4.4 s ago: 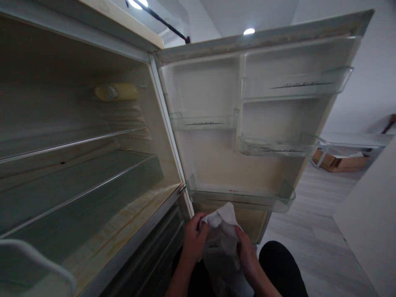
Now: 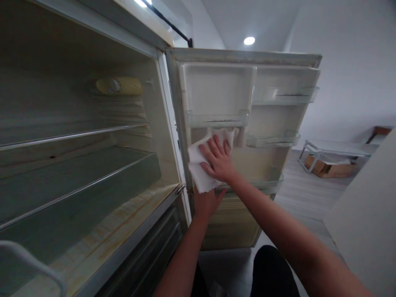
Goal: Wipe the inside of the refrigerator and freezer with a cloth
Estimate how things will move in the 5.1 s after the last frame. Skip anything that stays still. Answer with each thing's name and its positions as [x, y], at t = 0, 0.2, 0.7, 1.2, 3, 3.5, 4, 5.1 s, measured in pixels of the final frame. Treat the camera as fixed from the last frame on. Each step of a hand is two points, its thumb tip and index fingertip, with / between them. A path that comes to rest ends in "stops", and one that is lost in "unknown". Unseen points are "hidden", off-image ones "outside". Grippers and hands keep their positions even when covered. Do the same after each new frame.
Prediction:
white cleaning cloth: [204, 161] [206, 155] [212, 154] [217, 165] [244, 179] [266, 173] [204, 166] [263, 180]
white refrigerator door with clear shelves: [240, 128] [240, 127] [242, 129] [244, 129] [248, 125] stops
left hand: [224, 189]/[216, 188] [223, 190]/[214, 191] [223, 192]/[213, 193] [222, 193]/[212, 194] [212, 196]/[204, 200] [217, 192]/[209, 197] [220, 189]/[212, 193] [220, 191]/[211, 195]
right hand: [201, 163]/[200, 146] [200, 155]/[199, 146] [208, 155]/[212, 147] [219, 172]/[207, 161] [242, 180]/[224, 167] [267, 172]/[250, 164] [213, 174]/[197, 169] [268, 178]/[264, 180]

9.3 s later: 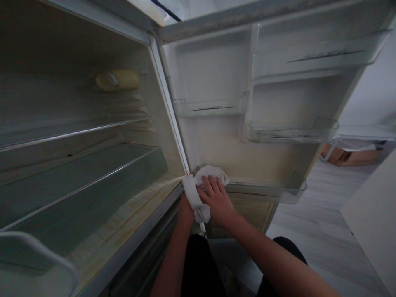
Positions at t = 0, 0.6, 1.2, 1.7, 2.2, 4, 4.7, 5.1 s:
white cleaning cloth: [203, 190] [206, 190] [217, 184] [259, 167] [285, 183] [284, 189] [211, 194] [261, 195]
white refrigerator door with clear shelves: [251, 111] [249, 113] [250, 111] [236, 110] [249, 104] [245, 108] [248, 109] [248, 110]
right hand: [202, 200]/[195, 187] [203, 194]/[204, 183] [220, 187]/[221, 179] [262, 171]/[261, 161] [279, 183]/[281, 174] [290, 185]/[282, 183] [211, 185]/[207, 186] [271, 190]/[268, 191]

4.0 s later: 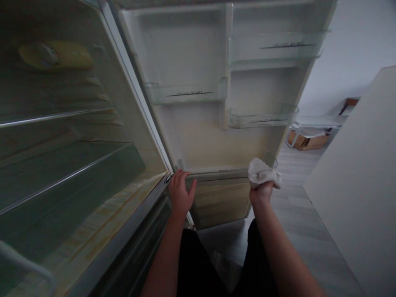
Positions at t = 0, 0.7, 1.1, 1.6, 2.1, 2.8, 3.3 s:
white cleaning cloth: [262, 173] [196, 187] [243, 182] [254, 182] [259, 183] [265, 184] [252, 191]
right hand: [267, 169]/[260, 168] [196, 178]/[191, 180] [251, 175]/[249, 177] [261, 174]/[258, 176] unknown

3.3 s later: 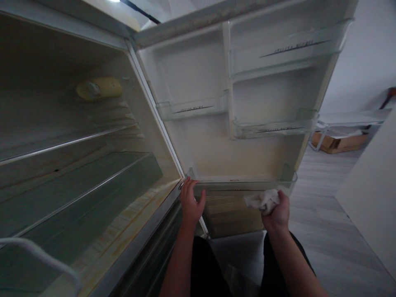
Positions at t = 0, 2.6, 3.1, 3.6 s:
white cleaning cloth: [266, 200] [314, 230] [263, 269] outside
white refrigerator door with clear shelves: [234, 111] [239, 130] [210, 147] [95, 136]
left hand: [203, 191]/[199, 183] [194, 205]/[187, 190] outside unknown
right hand: [277, 192]/[273, 192] [314, 207]/[307, 212] unknown

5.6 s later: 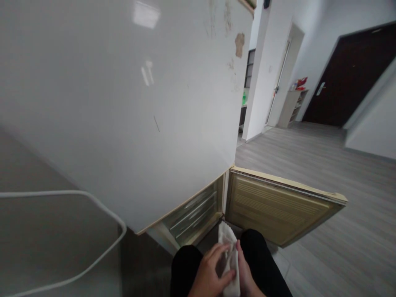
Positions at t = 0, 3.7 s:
white cleaning cloth: [229, 256] [250, 222]
white plastic freezer drawer: [193, 207] [203, 217]
left hand: [228, 269]/[229, 247] [209, 237]/[209, 236]
right hand: [235, 241]/[224, 247] [256, 211]/[250, 215]

